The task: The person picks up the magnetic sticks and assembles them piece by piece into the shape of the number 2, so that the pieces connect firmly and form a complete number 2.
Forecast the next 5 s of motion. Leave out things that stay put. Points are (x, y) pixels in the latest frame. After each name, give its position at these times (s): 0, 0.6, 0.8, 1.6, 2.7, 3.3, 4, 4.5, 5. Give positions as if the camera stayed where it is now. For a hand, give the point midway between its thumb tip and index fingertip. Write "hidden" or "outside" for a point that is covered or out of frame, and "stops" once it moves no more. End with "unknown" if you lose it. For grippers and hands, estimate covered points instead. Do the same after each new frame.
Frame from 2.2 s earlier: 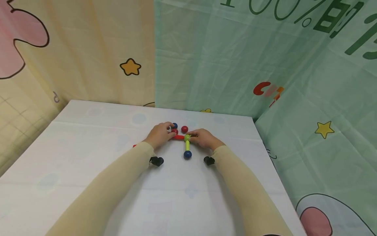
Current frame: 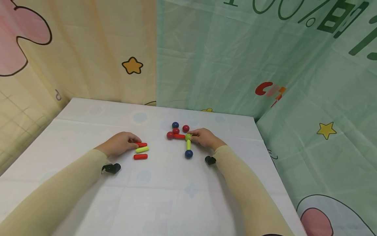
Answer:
red magnetic stick: (141, 145) (144, 143) (151, 143) (169, 148) (177, 151) stops
left hand: (137, 146) (142, 144) (148, 145) (166, 149) (175, 152) stops

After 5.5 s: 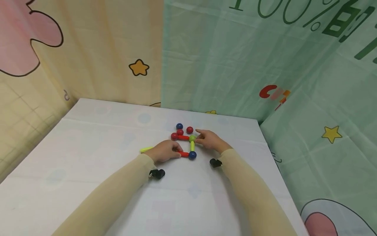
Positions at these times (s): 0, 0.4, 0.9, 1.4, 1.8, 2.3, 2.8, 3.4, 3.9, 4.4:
red magnetic ball: (180, 132) (180, 132) (180, 132) (180, 132) (180, 132) (180, 132) (180, 132) (180, 132) (179, 130) (173, 126)
left hand: (180, 156) (180, 156) (180, 155) (180, 155) (176, 144) (175, 132) (178, 132) (178, 132) (177, 130) (173, 127)
right hand: (193, 136) (193, 143) (189, 156) stops

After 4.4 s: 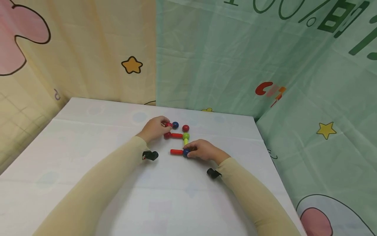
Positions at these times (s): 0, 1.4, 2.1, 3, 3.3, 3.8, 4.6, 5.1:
red magnetic ball: (168, 125) (165, 146) stops
left hand: (168, 126) (165, 148) (169, 147) (168, 147) (168, 148) (168, 147) (165, 144) (157, 142)
right hand: (183, 154) (184, 150) (185, 149) (184, 149) (184, 148) stops

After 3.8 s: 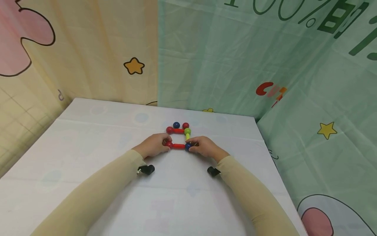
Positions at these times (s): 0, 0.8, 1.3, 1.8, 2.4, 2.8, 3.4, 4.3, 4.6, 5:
yellow-green magnetic stick: hidden hidden hidden (144, 149) (144, 149) (146, 148) (148, 146) (158, 147) (159, 147) (162, 150)
left hand: (169, 147) (167, 144) (158, 141) (147, 145) (142, 149) (144, 149) (147, 148) (157, 147) (159, 147) (162, 150)

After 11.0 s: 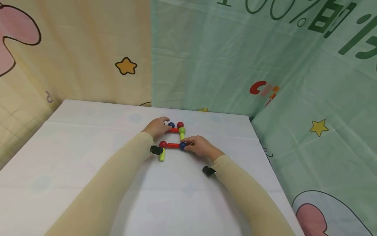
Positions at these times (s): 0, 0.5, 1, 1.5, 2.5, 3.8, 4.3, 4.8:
blue magnetic ball: (171, 125) (171, 125) (171, 125) (164, 118) (146, 136) (147, 142) (147, 145) (152, 154)
left hand: (169, 125) (171, 124) (171, 124) (164, 118) (145, 136) (146, 142) (146, 146) (151, 156)
right hand: (181, 146) (181, 146) (181, 146) (181, 146) (167, 139) (160, 145) stops

